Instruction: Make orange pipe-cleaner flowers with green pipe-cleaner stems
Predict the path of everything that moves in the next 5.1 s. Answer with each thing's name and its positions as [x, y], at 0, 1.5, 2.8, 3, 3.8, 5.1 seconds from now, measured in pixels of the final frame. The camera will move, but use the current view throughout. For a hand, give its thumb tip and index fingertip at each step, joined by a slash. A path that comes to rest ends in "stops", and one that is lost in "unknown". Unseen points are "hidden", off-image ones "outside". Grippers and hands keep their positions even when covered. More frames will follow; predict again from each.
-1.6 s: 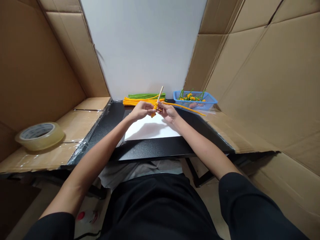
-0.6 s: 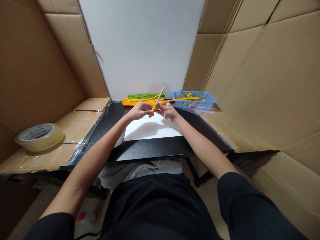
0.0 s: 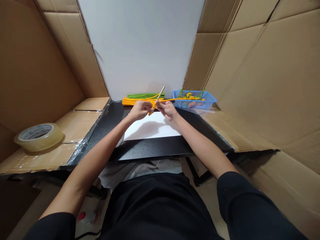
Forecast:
orange pipe cleaner: [163, 101] [172, 91] [164, 100] [161, 102] [157, 106] [164, 101]
thin wooden stick: [159, 97] [155, 109] [158, 116] [156, 112] [161, 106] [156, 102]
left hand: [154, 110]/[153, 111] [146, 111]/[150, 112] [147, 115]/[149, 118] [145, 114]/[149, 115] [150, 111]/[153, 113] [149, 109]/[150, 112]
right hand: [157, 102]/[156, 103] [154, 108]/[157, 105] [155, 112]/[157, 111] [153, 110]/[156, 110] [158, 108]/[158, 107] unknown

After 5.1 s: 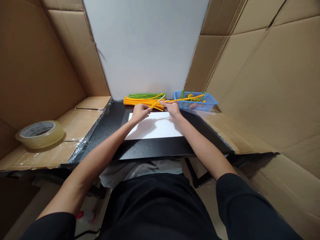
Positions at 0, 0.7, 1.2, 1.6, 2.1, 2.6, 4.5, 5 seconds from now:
orange pipe cleaner: [165, 102] [166, 105] [167, 101] [166, 102] [162, 105] [160, 110] [159, 104] [155, 105]
thin wooden stick: [158, 102] [159, 101] [158, 99] [158, 102] [157, 100] [160, 116] [156, 104] [156, 101]
left hand: [150, 109]/[151, 112] [153, 110]/[153, 112] [153, 107]/[152, 105] [150, 106]/[150, 110] [150, 104]/[150, 109] [150, 114]/[152, 117] [151, 106]/[151, 109] [149, 104]/[151, 109]

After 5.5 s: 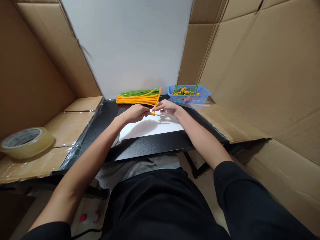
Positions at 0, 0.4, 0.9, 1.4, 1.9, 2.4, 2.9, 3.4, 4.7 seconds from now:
orange pipe cleaner: [154, 110] [151, 101] [151, 102] [150, 108] [146, 100] [152, 105] [148, 102] [147, 101] [148, 107]
thin wooden stick: [157, 115] [150, 101] [154, 101] [154, 108] [148, 99] [156, 104] [150, 102] [149, 100] [150, 108]
left hand: [146, 112]/[146, 116] [144, 104]/[142, 107] [145, 103]/[145, 107] [144, 108]/[145, 110] [142, 102]/[142, 105] [146, 106]/[146, 108] [143, 104]/[143, 107] [142, 102]/[142, 105] [140, 108]/[141, 110]
right hand: [152, 110]/[153, 109] [149, 96]/[150, 102] [153, 102]/[154, 102] [149, 105]/[153, 106] [150, 100]/[152, 101] [152, 101]/[154, 101] [149, 102]/[153, 101] [151, 98]/[153, 98] [152, 107]/[152, 108]

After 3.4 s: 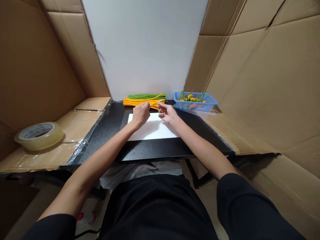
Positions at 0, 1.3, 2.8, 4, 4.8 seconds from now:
orange pipe cleaner: [154, 105] [154, 111] [154, 109] [153, 122] [153, 106]
thin wooden stick: [155, 104] [155, 112] [155, 109] [155, 123] [154, 106]
left hand: [149, 105]/[148, 109] [147, 111]/[147, 114] [148, 110]/[147, 112] [147, 118]/[148, 122] [148, 105]/[146, 109]
right hand: [158, 103]/[159, 103] [158, 112]/[158, 112] [159, 110]/[158, 111] [159, 125]/[158, 125] [159, 104]/[155, 101]

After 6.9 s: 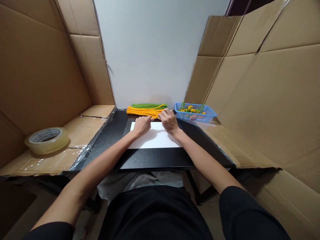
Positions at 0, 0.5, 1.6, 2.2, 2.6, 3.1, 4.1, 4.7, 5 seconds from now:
orange pipe cleaner: [155, 118] [155, 120] [154, 123] [154, 120] [153, 121] [153, 121] [153, 126] stops
thin wooden stick: [156, 118] [155, 120] [154, 123] [154, 120] [153, 121] [154, 121] [156, 127] [154, 128] [153, 128]
left hand: [152, 119]/[149, 122] [154, 124]/[151, 121] [145, 124]/[145, 124] [146, 120]/[145, 120] [145, 119]/[144, 121] [147, 120]/[146, 122] [154, 127]/[149, 128] stops
right hand: [158, 115]/[158, 117] [159, 119]/[159, 120] [162, 122]/[161, 121] [161, 120]/[163, 120] [162, 123]/[161, 121] [162, 123]/[160, 123] [157, 127]/[154, 128] stops

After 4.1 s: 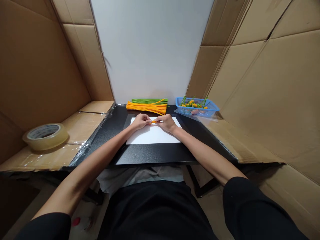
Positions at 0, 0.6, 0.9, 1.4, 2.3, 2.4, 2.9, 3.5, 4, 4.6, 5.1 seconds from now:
orange pipe cleaner: [154, 121] [153, 123] [152, 123] [152, 119] [155, 118] [154, 118] [150, 121] [145, 123] [141, 126] [147, 125] [147, 125]
thin wooden stick: [155, 122] [154, 123] [153, 123] [148, 118] [160, 117] [160, 119] [175, 120] [181, 109] [171, 109] [159, 108] [159, 108]
left hand: [154, 122]/[149, 123] [153, 122]/[150, 124] [154, 122]/[150, 123] [143, 114]/[143, 115] [153, 121]/[151, 121] [153, 123]/[151, 123] [145, 122]/[140, 123] [147, 119]/[144, 122] [141, 121]/[138, 122] [146, 126]/[143, 125] [146, 125]/[144, 124]
right hand: [157, 122]/[154, 123] [155, 124]/[153, 126] [155, 124]/[154, 126] [157, 119]/[154, 119] [153, 116]/[157, 122] [153, 118]/[157, 124] [177, 134]/[183, 141] [183, 120]/[185, 121] [161, 100]/[160, 101] [151, 101]/[150, 101] [151, 102]/[150, 102]

